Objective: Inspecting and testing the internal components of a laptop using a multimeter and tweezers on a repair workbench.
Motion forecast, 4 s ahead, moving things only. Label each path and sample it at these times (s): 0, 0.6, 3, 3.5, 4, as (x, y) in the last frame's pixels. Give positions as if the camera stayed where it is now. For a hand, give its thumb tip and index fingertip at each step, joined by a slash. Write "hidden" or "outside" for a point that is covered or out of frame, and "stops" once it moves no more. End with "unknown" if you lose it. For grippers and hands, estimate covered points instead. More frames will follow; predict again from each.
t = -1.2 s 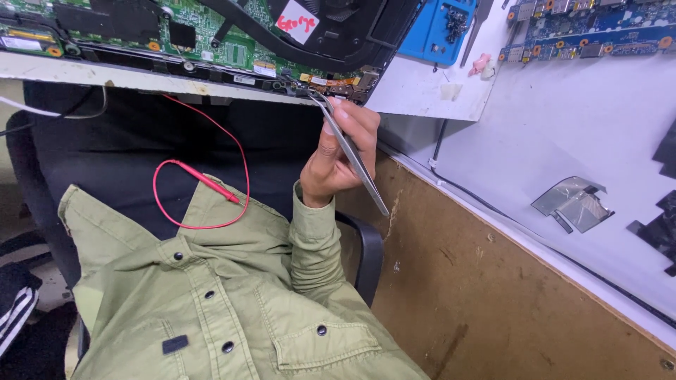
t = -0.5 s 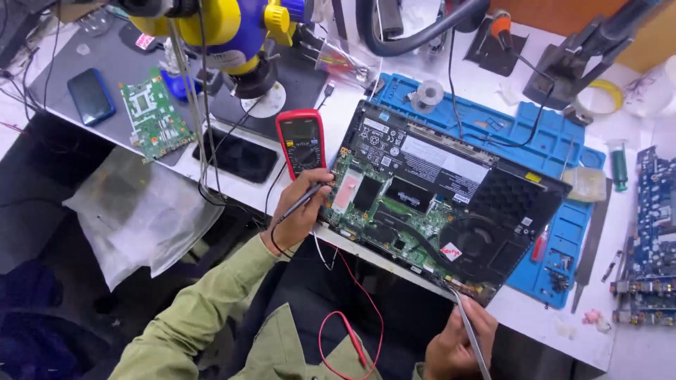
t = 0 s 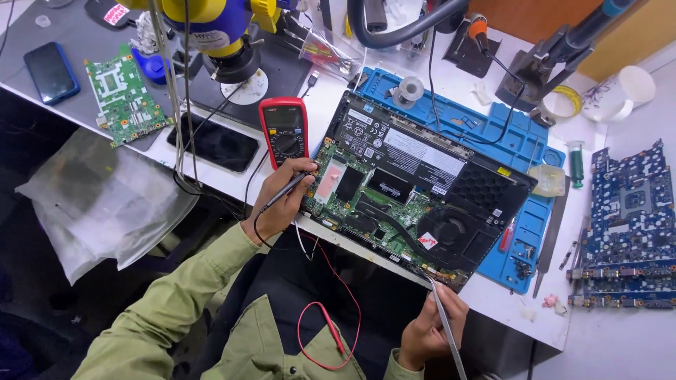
metal tweezers: (448, 329) (449, 330) (462, 363) (461, 318) (459, 311)
black multimeter probe: (284, 191) (285, 189) (257, 217) (282, 206) hidden
opened black laptop: (414, 190) (414, 190) (414, 190) (406, 205) (414, 210)
left hand: (312, 181)/(314, 168) (311, 180)/(313, 168) (270, 178)/(263, 193) (299, 191)/(292, 195) unknown
right hand: (436, 293)/(440, 288) (435, 294)/(439, 287) (471, 328)/(487, 310) (470, 279)/(491, 272) (466, 267)/(491, 265)

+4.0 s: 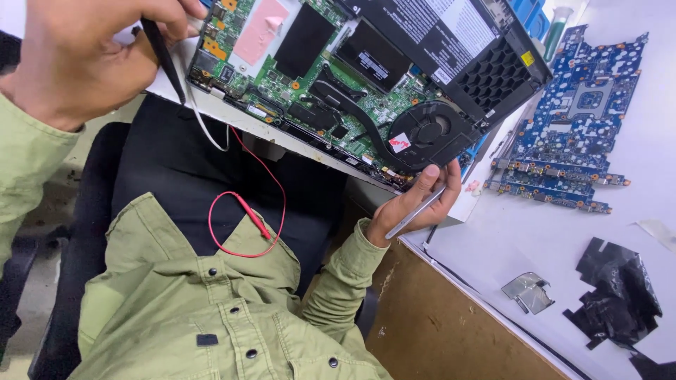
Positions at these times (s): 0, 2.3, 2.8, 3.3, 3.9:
metal tweezers: (415, 212) (485, 207) (484, 192) hidden hidden
black multimeter probe: hidden hidden hidden (109, 147) (62, 131)
opened black laptop: (370, 74) (343, 64) stops
right hand: (436, 170)/(456, 163) (490, 170)/(487, 156) (503, 191)/(505, 174) (506, 145)/(511, 133) (498, 125)/(507, 108)

